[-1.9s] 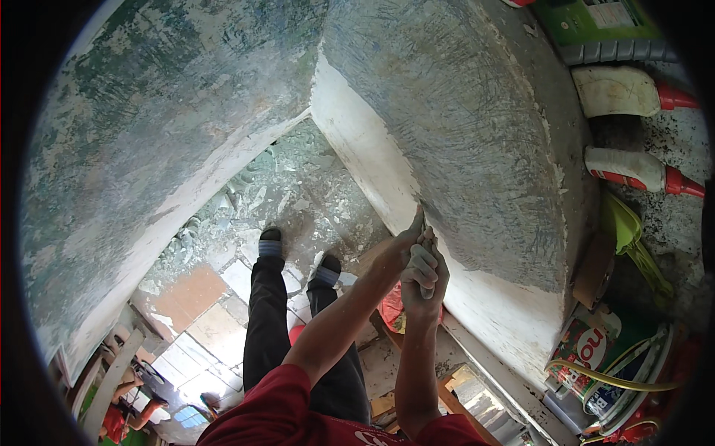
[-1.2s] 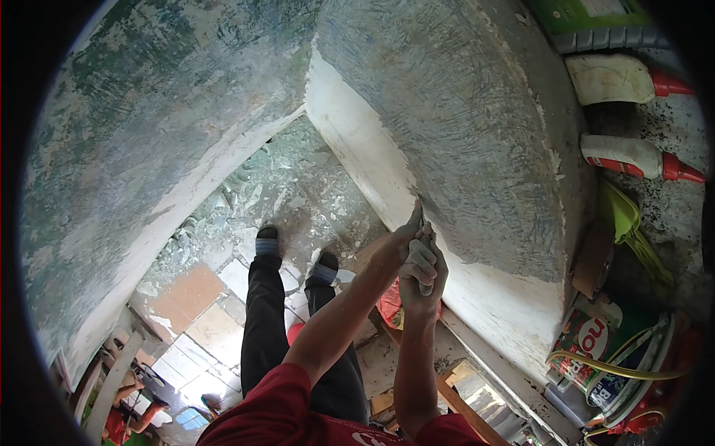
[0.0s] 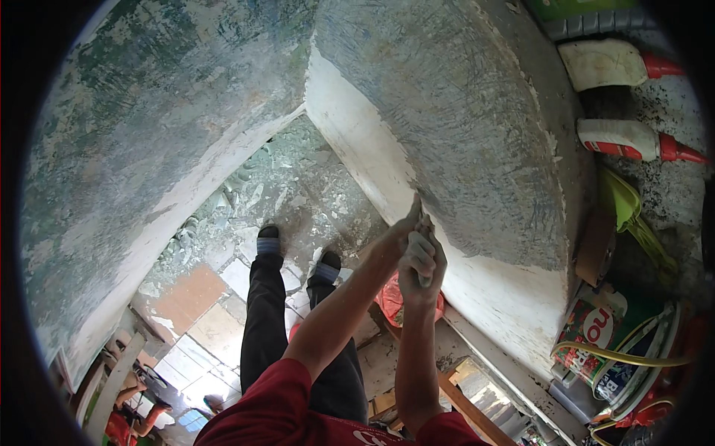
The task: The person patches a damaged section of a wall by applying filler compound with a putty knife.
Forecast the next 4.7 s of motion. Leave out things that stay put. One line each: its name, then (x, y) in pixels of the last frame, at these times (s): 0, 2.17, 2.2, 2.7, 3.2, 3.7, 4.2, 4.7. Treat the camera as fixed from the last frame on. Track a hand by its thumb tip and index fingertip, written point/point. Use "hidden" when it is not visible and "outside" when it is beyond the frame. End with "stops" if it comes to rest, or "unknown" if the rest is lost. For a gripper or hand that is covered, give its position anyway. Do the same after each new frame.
putty knife: (423, 223) (422, 221) (417, 216) (422, 225) (412, 205) (422, 224) (408, 208) (408, 200)
left hand: (418, 193)/(426, 219) (414, 198)/(423, 221) (412, 197)/(423, 219) (416, 201)/(420, 226) (407, 187)/(412, 211) (408, 196)/(412, 219) (404, 190)/(407, 217) (405, 183)/(408, 210)
right hand: (433, 233)/(429, 219) (414, 248)/(422, 239) (414, 247)/(421, 238) (410, 252)/(417, 244) (404, 238)/(410, 230) (405, 242)/(413, 231) (400, 239)/(409, 224) (401, 236)/(406, 229)

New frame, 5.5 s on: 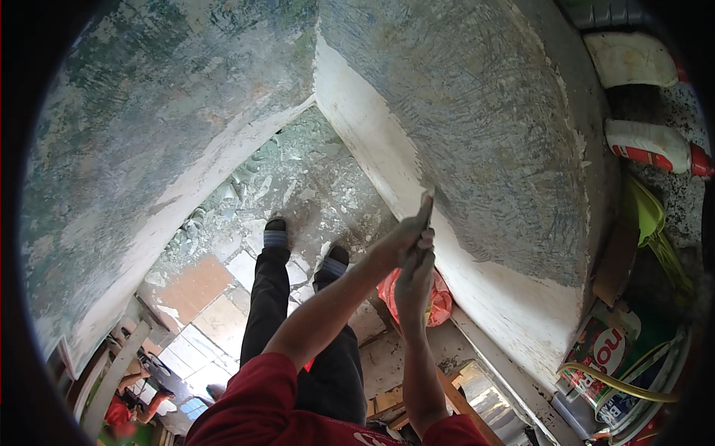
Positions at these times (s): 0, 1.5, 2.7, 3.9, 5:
putty knife: (428, 223) (424, 226) (425, 224) (427, 214) (423, 206)

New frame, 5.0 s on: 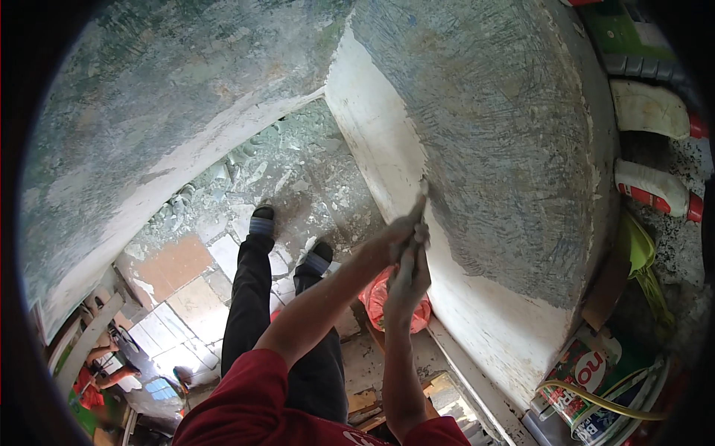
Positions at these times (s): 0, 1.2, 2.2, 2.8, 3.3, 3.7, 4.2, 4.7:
left hand: (421, 198)/(421, 230) (421, 199)/(419, 229) (427, 189)/(429, 219) (429, 187)/(433, 217) (425, 196)/(423, 229) (418, 186)/(422, 216) (419, 191)/(419, 220) (418, 187)/(422, 214)
right hand: (413, 256)/(416, 241) (407, 256)/(409, 241) (416, 245)/(420, 229) (419, 247)/(426, 230) (412, 253)/(419, 242) (412, 243)/(421, 227) (409, 248)/(414, 233) (406, 246)/(411, 234)

